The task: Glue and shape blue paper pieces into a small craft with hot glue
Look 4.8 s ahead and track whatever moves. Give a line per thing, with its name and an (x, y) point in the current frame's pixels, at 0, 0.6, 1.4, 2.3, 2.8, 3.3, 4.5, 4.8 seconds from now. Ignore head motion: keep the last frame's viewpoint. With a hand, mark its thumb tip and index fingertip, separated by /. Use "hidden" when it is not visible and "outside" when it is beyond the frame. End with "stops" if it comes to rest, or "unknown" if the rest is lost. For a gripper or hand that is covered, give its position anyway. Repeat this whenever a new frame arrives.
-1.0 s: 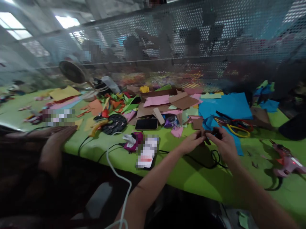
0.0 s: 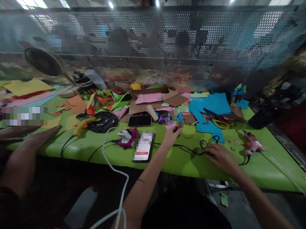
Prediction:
folded blue paper craft: (180, 118) (185, 126) hidden hidden hidden hidden (184, 125) (184, 125)
small purple plastic packet: (163, 118) (163, 118) (162, 119) hidden hidden (179, 125) (181, 130) (181, 130)
thin wooden stick: (194, 123) (194, 123) hidden hidden hidden (177, 122) (195, 124) (194, 124)
left hand: (182, 128)/(181, 132) (187, 133)/(183, 134) (160, 124)/(164, 128) (183, 126)/(181, 124) unknown
right hand: (206, 155)/(203, 153) (206, 149)/(204, 148) (166, 122)/(166, 118) (169, 133)/(168, 134) (162, 134)/(160, 136) (171, 122)/(170, 121) (191, 131)/(193, 131) (189, 130)/(194, 132)

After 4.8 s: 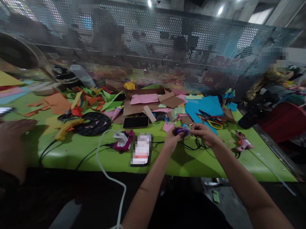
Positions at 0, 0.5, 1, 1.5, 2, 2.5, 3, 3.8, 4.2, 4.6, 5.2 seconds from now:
left hand: (186, 133)/(181, 129) (185, 133)/(180, 131) (185, 132)/(181, 131) (184, 132)/(183, 127) (188, 135)/(187, 126) (187, 133)/(187, 130) (187, 132)/(189, 131) (186, 133)/(186, 132) stops
right hand: (189, 131)/(193, 132) (189, 133)/(190, 131) (189, 131)/(192, 132) (189, 130)/(192, 131) (189, 130)/(191, 131) (189, 130)/(190, 132) (190, 131)/(189, 127) (187, 131)/(187, 131) stops

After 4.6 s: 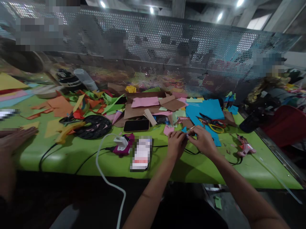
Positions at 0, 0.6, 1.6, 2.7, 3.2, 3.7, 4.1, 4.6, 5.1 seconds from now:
right hand: (189, 135)/(188, 136) (188, 135)/(187, 134) (188, 136)/(189, 136) (189, 136)/(189, 135) (196, 130)/(197, 133) (190, 137)/(193, 139) (189, 139)/(191, 140) (194, 134)/(196, 137) (187, 136)/(191, 139)

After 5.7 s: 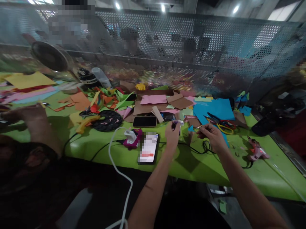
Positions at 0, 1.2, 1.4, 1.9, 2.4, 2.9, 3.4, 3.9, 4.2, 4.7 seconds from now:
folded blue paper craft: (191, 129) (191, 129) (191, 129) (190, 129) (191, 123) (193, 121) (196, 122) (195, 122) (195, 122) (197, 123)
small purple plastic packet: (175, 125) (168, 124) stops
thin wooden stick: (199, 127) (203, 125) (203, 125) (202, 125) (204, 125) (204, 124) (204, 124) (206, 123) stops
left hand: (179, 123)/(179, 125) (183, 118)/(182, 113) (181, 120)/(180, 115) (195, 132)/(185, 131) (192, 130)/(187, 122) (198, 126)/(194, 118) (193, 122)/(194, 121) (193, 123)/(193, 120) (195, 124)/(193, 120) (201, 128)/(199, 121)
right hand: (200, 128)/(201, 131) (210, 121)/(208, 123) (210, 120)/(209, 124) (209, 121)/(209, 120) (209, 122)/(210, 121) (213, 119)/(210, 122) (212, 120)/(211, 119) (212, 120)/(212, 122) (211, 120)/(211, 121) (211, 120)/(209, 119)

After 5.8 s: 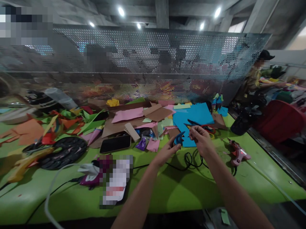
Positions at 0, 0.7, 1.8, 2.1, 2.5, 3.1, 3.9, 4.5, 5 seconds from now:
thin wooden stick: (188, 128) (186, 133) (184, 134) (184, 134) (183, 134) (181, 136) (184, 132) stops
left hand: (181, 144)/(180, 137) (181, 143)/(180, 138) (180, 142)/(182, 138) (181, 142)/(182, 138) (179, 142)/(183, 140) (177, 143)/(186, 149) (178, 141)/(180, 138) (183, 143)/(184, 138) (177, 139)/(186, 143)
right hand: (191, 129)/(192, 132) (189, 132)/(188, 129) (186, 133)/(186, 130) (186, 134)/(186, 131) (186, 135)/(186, 128) (188, 140)/(186, 134) (186, 133)/(186, 131) stops

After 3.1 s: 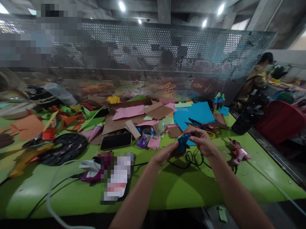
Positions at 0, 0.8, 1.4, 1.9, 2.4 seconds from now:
thin wooden stick: (182, 135) (185, 130) stops
left hand: (178, 141)/(187, 147) (179, 139)/(181, 136) (184, 142)/(184, 136) (178, 138)/(186, 141) (175, 136)/(188, 144)
right hand: (189, 138)/(187, 133) (187, 132)/(187, 129) stops

